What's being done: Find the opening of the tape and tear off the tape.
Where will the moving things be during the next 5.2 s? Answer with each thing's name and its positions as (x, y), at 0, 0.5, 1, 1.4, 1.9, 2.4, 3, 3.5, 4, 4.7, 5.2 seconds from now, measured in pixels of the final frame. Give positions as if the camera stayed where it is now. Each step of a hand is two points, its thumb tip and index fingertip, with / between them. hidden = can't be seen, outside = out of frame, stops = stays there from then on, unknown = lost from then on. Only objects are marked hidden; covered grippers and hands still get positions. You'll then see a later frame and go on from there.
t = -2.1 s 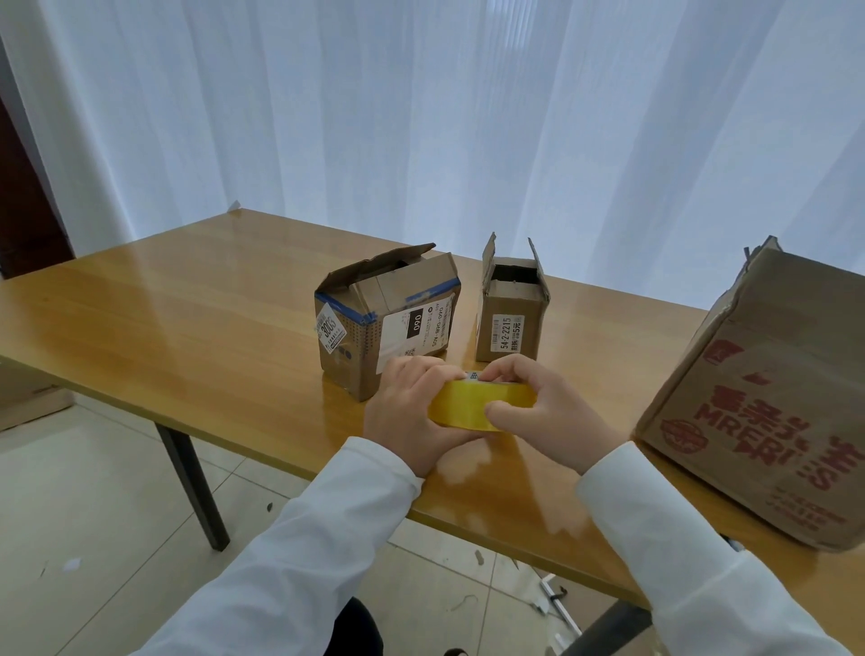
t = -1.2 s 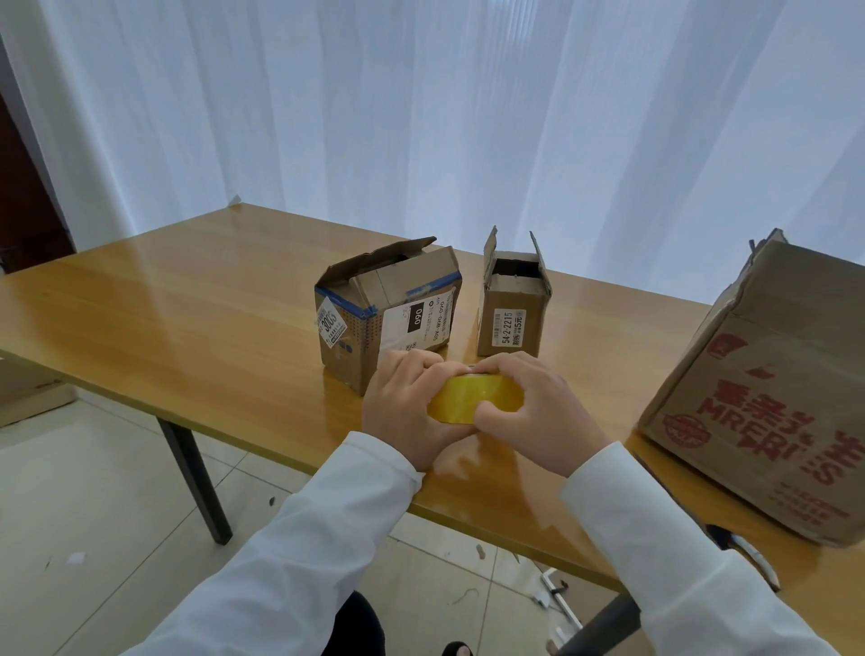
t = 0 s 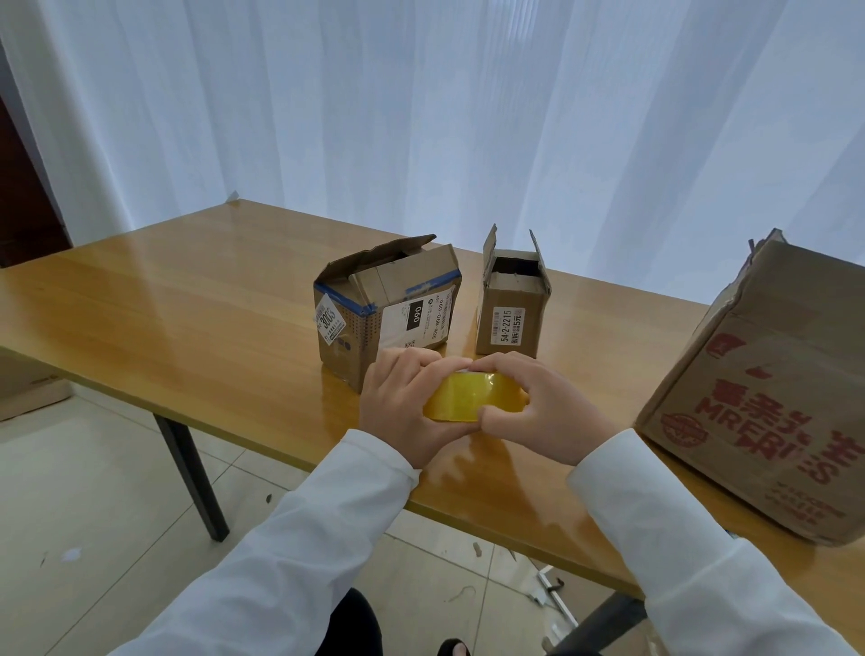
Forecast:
yellow packing tape roll: (474, 396) (488, 393) (480, 382) (482, 380) (481, 380) (473, 377) (473, 377) (470, 373) (471, 376) (471, 376) (493, 372)
left hand: (492, 408)/(463, 351) (489, 402)/(464, 339) (467, 397)/(450, 351) (469, 393)/(469, 352) (484, 389)/(464, 345) (479, 388)/(458, 341) (477, 387)/(456, 340) (475, 385)/(448, 339) (474, 384)/(450, 337) (473, 387)/(447, 336) (466, 371)/(447, 324)
right hand: (465, 407)/(460, 367) (490, 372)/(483, 366) (471, 334)/(484, 374) (475, 334)/(487, 373) (490, 349)/(487, 337) (493, 391)/(486, 351) (495, 385)/(488, 351) (508, 375)/(474, 332) (496, 379)/(475, 343) (495, 375)/(483, 339) (493, 366)/(509, 390)

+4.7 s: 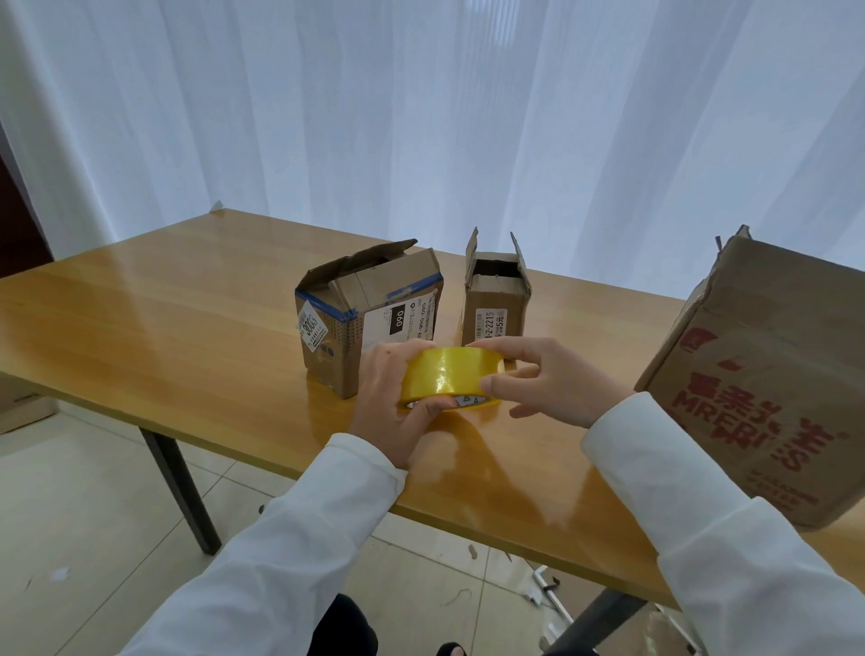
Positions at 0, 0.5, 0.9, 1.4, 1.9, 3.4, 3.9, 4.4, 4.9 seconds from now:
yellow packing tape roll: (451, 377) (476, 373) (461, 374) (452, 375) (450, 383) (541, 423) (549, 442) (567, 452) (572, 457)
cardboard box with blue stripe: (368, 317) (368, 317) (368, 317) (368, 317) (368, 317) (385, 319) (376, 327) stops
left hand: (454, 389)/(428, 339) (445, 373)/(426, 327) (432, 355)/(429, 337) (422, 355)/(413, 370) (436, 352)/(416, 359) (376, 308)/(363, 275) (497, 353)/(508, 377) (486, 343)/(495, 353) (501, 362)/(497, 383)
right hand: (475, 376)/(463, 341) (474, 367)/(490, 391) (447, 375)/(474, 392) (442, 381)/(470, 395) (446, 369)/(450, 384) (534, 349)/(511, 349) (533, 375)/(506, 371) (543, 384)/(514, 386) (542, 378)/(517, 385)

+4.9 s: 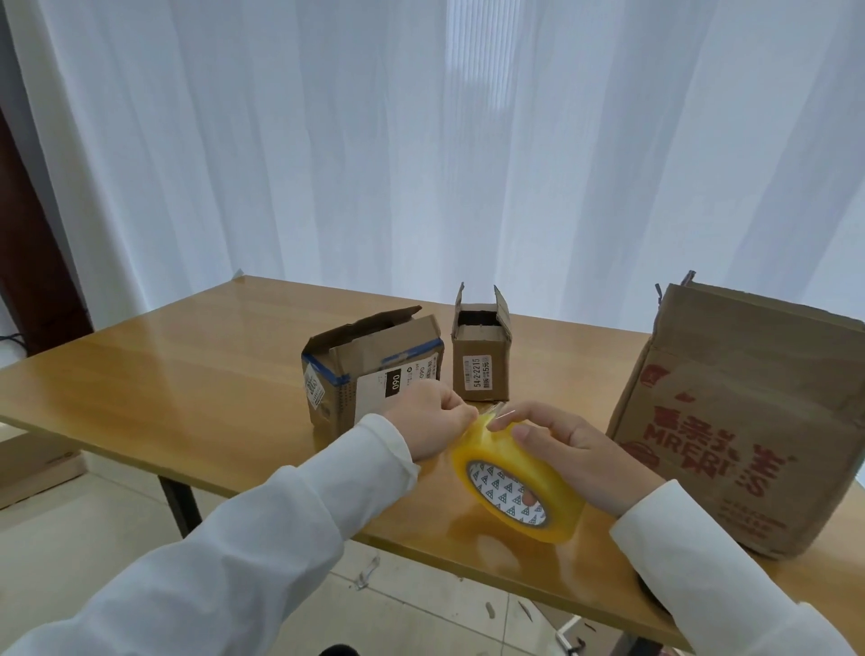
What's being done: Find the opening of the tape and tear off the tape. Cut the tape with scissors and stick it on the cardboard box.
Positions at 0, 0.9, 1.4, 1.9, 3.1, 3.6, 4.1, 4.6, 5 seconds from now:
yellow packing tape roll: (516, 480) (434, 482) (412, 460) stops
cardboard box with blue stripe: (370, 375) (370, 375) (370, 375) (370, 375) (368, 386) stops
black-handled scissors: (647, 590) (647, 590) (647, 590) (647, 590) (647, 590) (647, 590) (634, 542) (477, 408) (437, 377)
left hand: (476, 403)/(473, 422) (344, 332)/(340, 342) (353, 333)/(367, 341) (364, 332)/(373, 356) (373, 339)/(353, 375) (363, 335)/(341, 354) (372, 344)/(364, 359) stops
right hand: (503, 415)/(483, 422) (402, 364)/(396, 369) (366, 343)/(357, 369) (362, 344)/(356, 372) (388, 358)/(410, 401) (565, 460)/(591, 479) (626, 552)/(656, 546) (496, 421)/(492, 411) (457, 404)/(467, 397)

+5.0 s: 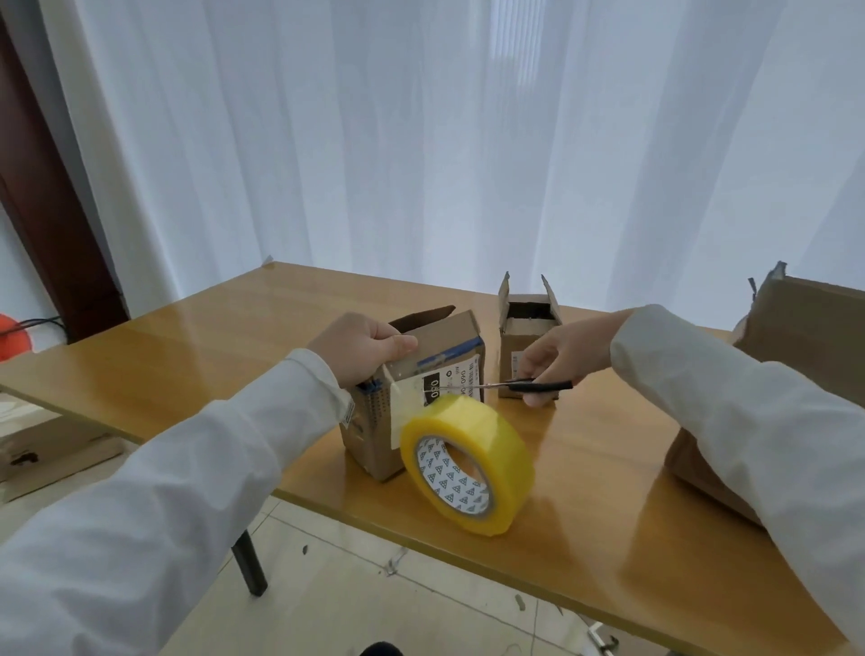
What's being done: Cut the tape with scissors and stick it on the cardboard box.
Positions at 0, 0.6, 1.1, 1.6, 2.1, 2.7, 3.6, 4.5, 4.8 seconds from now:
yellow packing tape roll: (466, 465) (466, 465) (466, 465) (466, 465) (476, 480) (485, 502) (605, 503) (577, 476) (563, 464)
cardboard box with blue stripe: (412, 390) (412, 389) (415, 391) (422, 397) (421, 400) (417, 382) (430, 363) (509, 436) (509, 436)
black-handled scissors: (516, 387) (505, 367) (520, 373) (589, 457) hidden hidden hidden hidden hidden
left hand: (416, 335)/(417, 355) (414, 341)/(418, 358) (413, 342)/(419, 358) (423, 345)/(427, 365) (420, 343)/(424, 371) (390, 322)/(397, 343) (421, 384)/(418, 388) (575, 356)/(552, 367) (625, 333)/(581, 353)
right hand: (519, 408)/(524, 399) (515, 389)/(503, 383) (524, 391)/(528, 389) (552, 394)/(562, 408) (431, 429)/(430, 411) (457, 431)/(450, 420) (561, 434)/(547, 411) (537, 450)/(542, 397) (525, 415)/(535, 391)

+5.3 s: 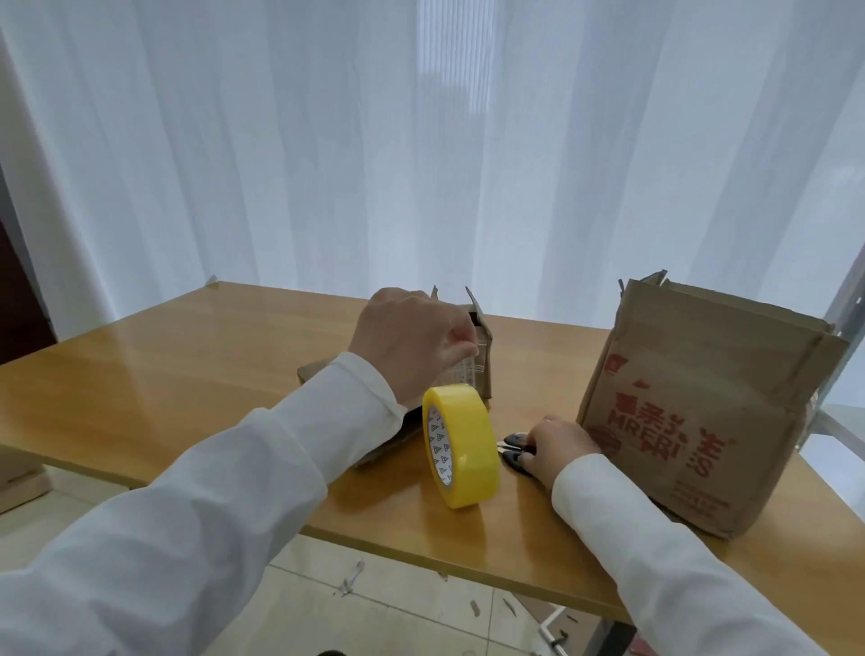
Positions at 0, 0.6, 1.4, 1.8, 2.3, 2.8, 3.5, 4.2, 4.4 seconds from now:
yellow packing tape roll: (459, 445) (459, 445) (459, 445) (459, 445) (454, 451) (459, 452) (484, 410) (530, 374) (531, 376)
black-handled scissors: (515, 450) (596, 346) (524, 400) (524, 399) (522, 399) (517, 431) (532, 390) (560, 386) (553, 388)
cut piece of clear tape: hidden hidden (457, 362) (468, 279) (457, 325) (398, 355) (408, 336) (417, 319) (395, 334)
left hand: (484, 328)/(477, 327) (469, 322)/(467, 327) (480, 337)/(467, 331) (472, 350)/(452, 261) (459, 394)/(443, 320) (442, 370)/(393, 347) (445, 368)/(419, 364) (413, 349)/(405, 318) (406, 360)/(397, 333)
right hand: (521, 445)/(533, 449) (591, 390)/(571, 367) (532, 415)/(544, 409) (536, 412)/(544, 410) (540, 408)/(534, 389) (530, 442)/(527, 417) (525, 451)/(534, 467) (513, 408)/(498, 426) (508, 427)/(494, 431)

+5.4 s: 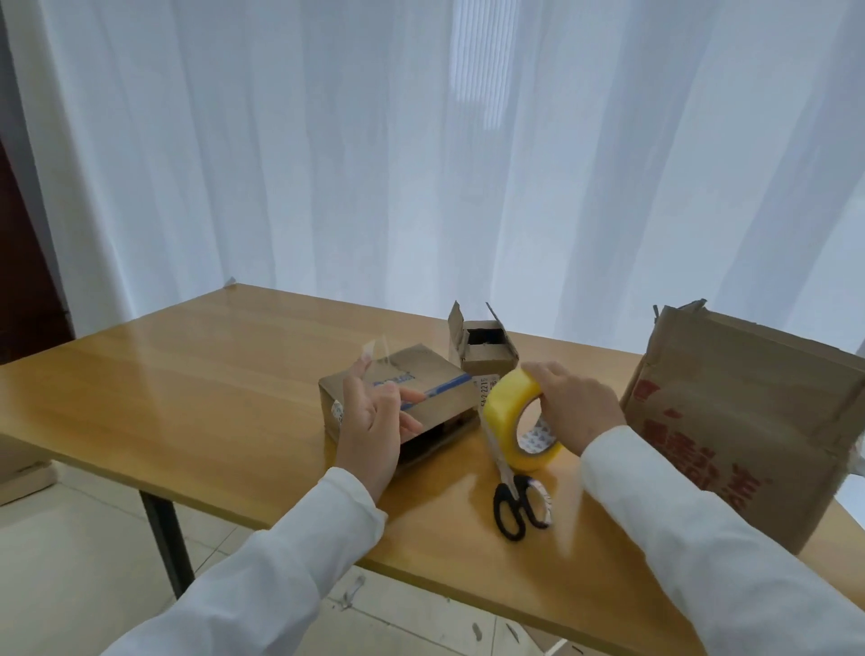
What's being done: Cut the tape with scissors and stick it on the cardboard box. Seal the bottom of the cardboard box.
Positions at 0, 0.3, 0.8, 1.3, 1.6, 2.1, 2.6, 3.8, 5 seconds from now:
yellow packing tape roll: (524, 419) (555, 399) (562, 409) stops
black-handled scissors: (511, 487) (572, 457) (571, 470) (564, 475) (558, 480) (547, 489) (547, 489) (547, 489) hidden
cut piece of clear tape: (376, 350) (379, 336) (372, 346) (432, 410) (425, 433) (469, 407) (416, 425) (394, 465) (393, 460)
left hand: (388, 374)/(375, 343) (383, 356)/(377, 327) (367, 359)/(371, 338) (404, 382)/(434, 393) (412, 437)/(417, 401) (383, 424)/(325, 362) (385, 434)/(384, 378) stops
right hand: (548, 387)/(523, 349) (590, 376)/(566, 339) (593, 385)/(579, 352) (442, 405)/(443, 411) (433, 422)/(431, 430) (468, 400)/(461, 404) (421, 399)/(415, 410) (394, 456)/(388, 450) (398, 462)/(394, 456)

